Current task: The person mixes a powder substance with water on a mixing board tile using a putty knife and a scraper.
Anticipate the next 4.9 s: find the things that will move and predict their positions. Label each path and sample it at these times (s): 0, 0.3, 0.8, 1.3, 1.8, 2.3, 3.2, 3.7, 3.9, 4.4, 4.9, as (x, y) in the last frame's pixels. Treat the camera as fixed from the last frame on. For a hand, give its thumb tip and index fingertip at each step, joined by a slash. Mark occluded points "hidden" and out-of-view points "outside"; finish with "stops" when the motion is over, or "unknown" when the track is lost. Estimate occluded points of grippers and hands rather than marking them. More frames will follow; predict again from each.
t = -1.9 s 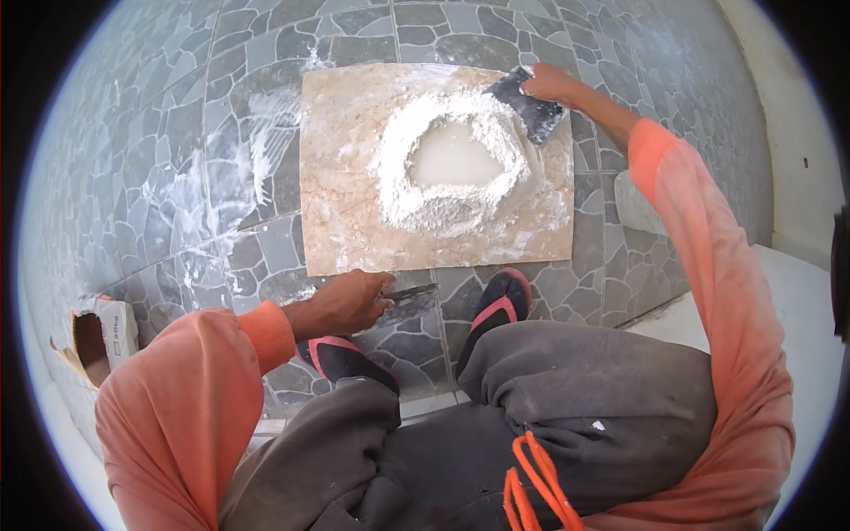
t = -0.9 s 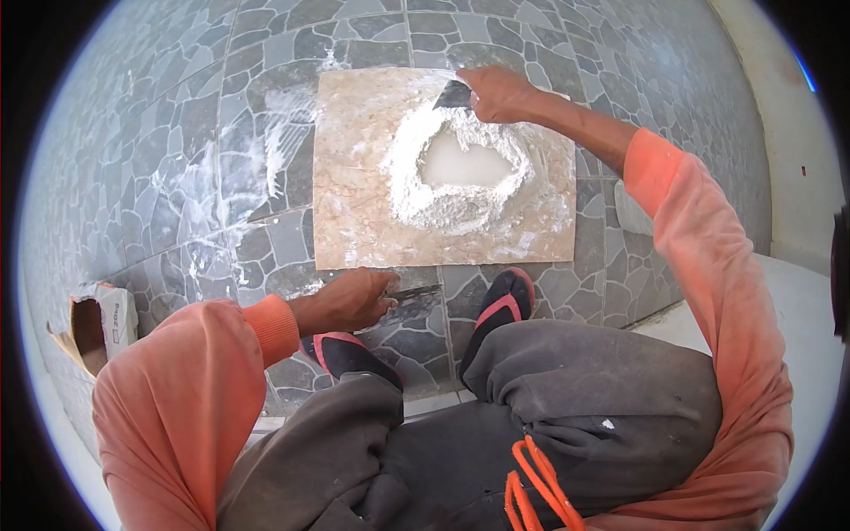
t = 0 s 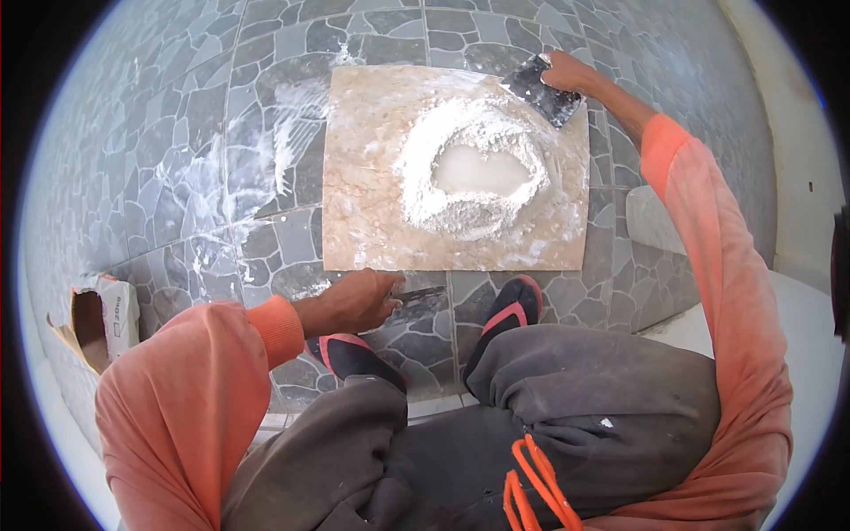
dark rectangular metal scraper: (541, 92) (498, 87) (422, 107) (403, 154) (426, 200) (440, 72) (434, 108) (466, 92) (520, 86) (498, 101) (464, 110)
right hand: (544, 76)/(535, 66) (497, 71)/(494, 64) (435, 96)/(414, 88) (421, 139)/(401, 138) (437, 180)/(426, 185) (461, 62)/(435, 52) (455, 96)/(432, 87) (483, 80)/(464, 69) (522, 75)/(510, 62) (497, 88)/(482, 75) (488, 106)/(463, 87)

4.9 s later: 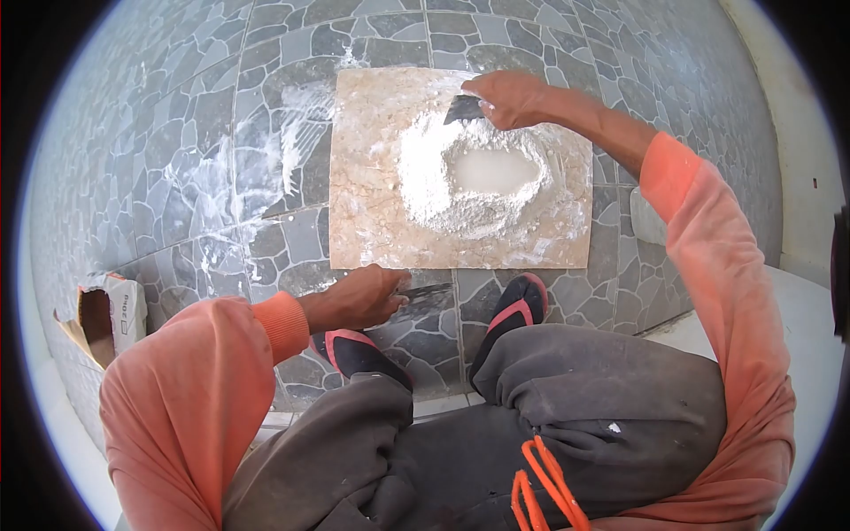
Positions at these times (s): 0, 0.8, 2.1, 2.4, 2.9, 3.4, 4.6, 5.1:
dark rectangular metal scraper: (466, 110) (449, 74) (462, 109) (491, 146) (478, 166) (559, 191) (522, 243) (526, 233)
right hand: (490, 105)/(465, 87) (441, 61)/(434, 55) (456, 94)/(448, 92) (493, 130)/(481, 126) (494, 161)/(478, 146) (575, 171)/(568, 149) (542, 241)/(535, 235) (546, 229)/(540, 224)

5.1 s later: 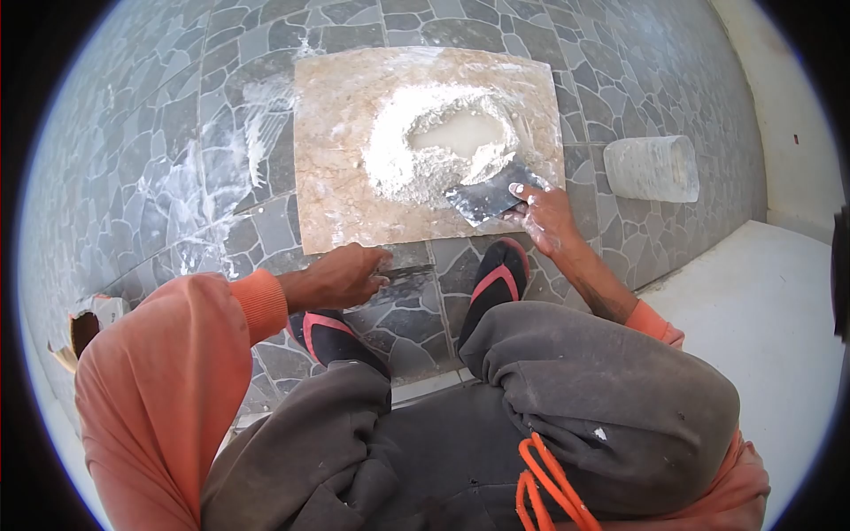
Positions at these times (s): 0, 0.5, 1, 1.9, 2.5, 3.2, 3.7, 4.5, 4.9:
dark rectangular metal scraper: (495, 194) (498, 175) (537, 199) (526, 177) (518, 149) (554, 164) (557, 159) (539, 135) (534, 126)
right hand: (514, 186)/(509, 183) (520, 167)/(514, 163) (556, 186)/(551, 182) (538, 164)/(537, 161) (524, 135)/(529, 133) (562, 155)/(562, 149) (559, 147)/(561, 141) (538, 119)/(537, 111) (531, 106)/(531, 92)

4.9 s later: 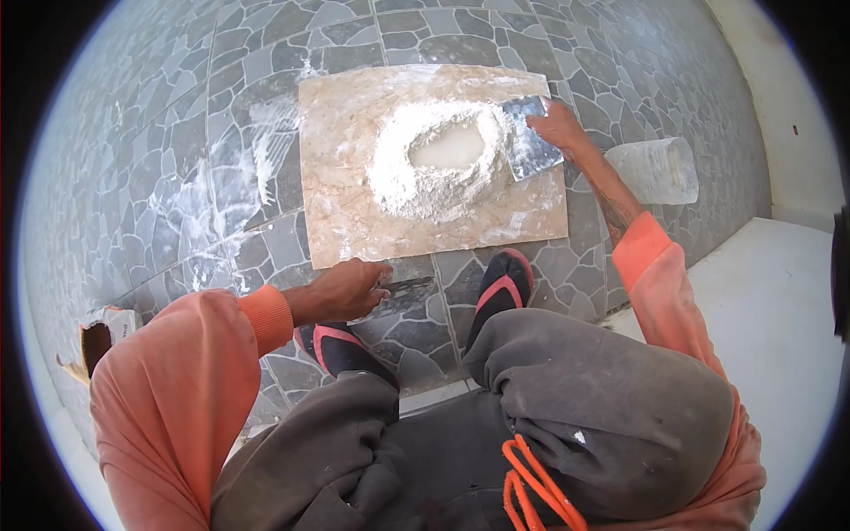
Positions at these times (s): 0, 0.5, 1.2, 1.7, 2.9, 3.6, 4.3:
dark rectangular metal scraper: (531, 138) (514, 132) (514, 111) hidden (536, 87) (522, 121) (510, 103)
left hand: (384, 297)/(384, 275) (385, 297)/(385, 280) (383, 297)/(383, 285) (373, 299)/(369, 290) (382, 288)/(381, 276) stops
right hand: (527, 119)/(526, 104) (513, 120)/(523, 94) (494, 106)/(494, 89) (540, 400)/(537, 392) (543, 76)/(540, 75) (524, 107)/(525, 107) (509, 88)/(508, 86)

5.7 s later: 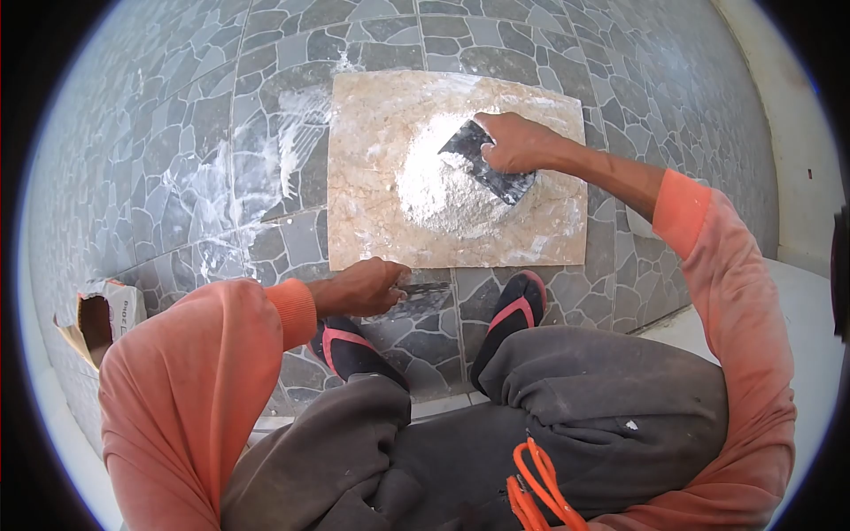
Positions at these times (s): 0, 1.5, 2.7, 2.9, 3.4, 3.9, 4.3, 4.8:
dark rectangular metal scraper: (485, 162) (564, 121) (509, 111) (497, 111) (487, 122) (526, 163) (508, 180) (540, 212)
gray putty knife with black grip: (421, 296) (425, 291) (424, 292) (424, 293) (424, 292) (423, 291) (433, 294) (404, 285)
left hand: (400, 296)/(401, 285) (408, 292)/(405, 279) (402, 294)/(403, 279) (401, 295)/(403, 281) (401, 294)/(402, 281) (401, 291)/(401, 281) (414, 294)/(412, 283) (387, 284)/(383, 276)
right hand: (486, 149)/(482, 125) (564, 106)/(560, 105) (502, 95)/(495, 86) (491, 98)/(482, 87) (480, 109)/(467, 103) (531, 147)/(517, 138) (533, 185)/(521, 175) (562, 198)/(557, 187)

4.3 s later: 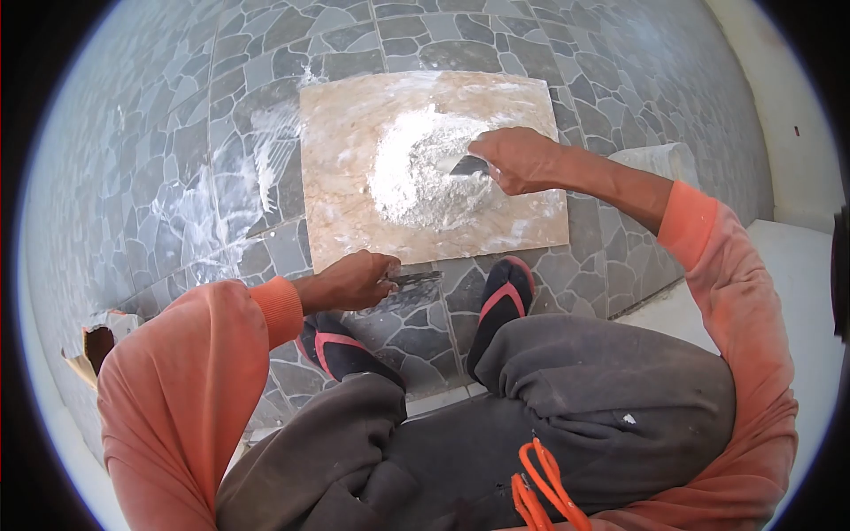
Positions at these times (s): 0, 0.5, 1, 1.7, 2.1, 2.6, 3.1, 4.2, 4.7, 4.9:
dark rectangular metal scraper: (471, 166) (506, 194) (411, 271) (418, 224) (462, 213) (473, 210) (414, 272) (450, 241) (468, 212) (475, 197)
gray putty knife with black grip: (412, 288) (382, 281) (331, 320) (326, 321) (333, 315) (334, 314) (331, 318) (334, 316) (339, 311) (346, 302)
left hand: (392, 289)/(390, 279) (365, 282)/(362, 275) (324, 313)/(320, 301) (318, 314)/(313, 304) (325, 310)/(323, 298) (326, 310)/(322, 299) (323, 313)/(319, 301) (326, 312)/(318, 301) (330, 305)/(325, 296) (334, 296)/(331, 288)
right hand: (497, 168)/(485, 159) (525, 176)/(522, 167) (427, 278)/(416, 275) (438, 236)/(429, 231) (490, 227)/(476, 220) (506, 220)/(490, 220) (435, 282)/(426, 281) (478, 242)/(480, 233) (502, 213)/(500, 208) (511, 191)/(508, 195)

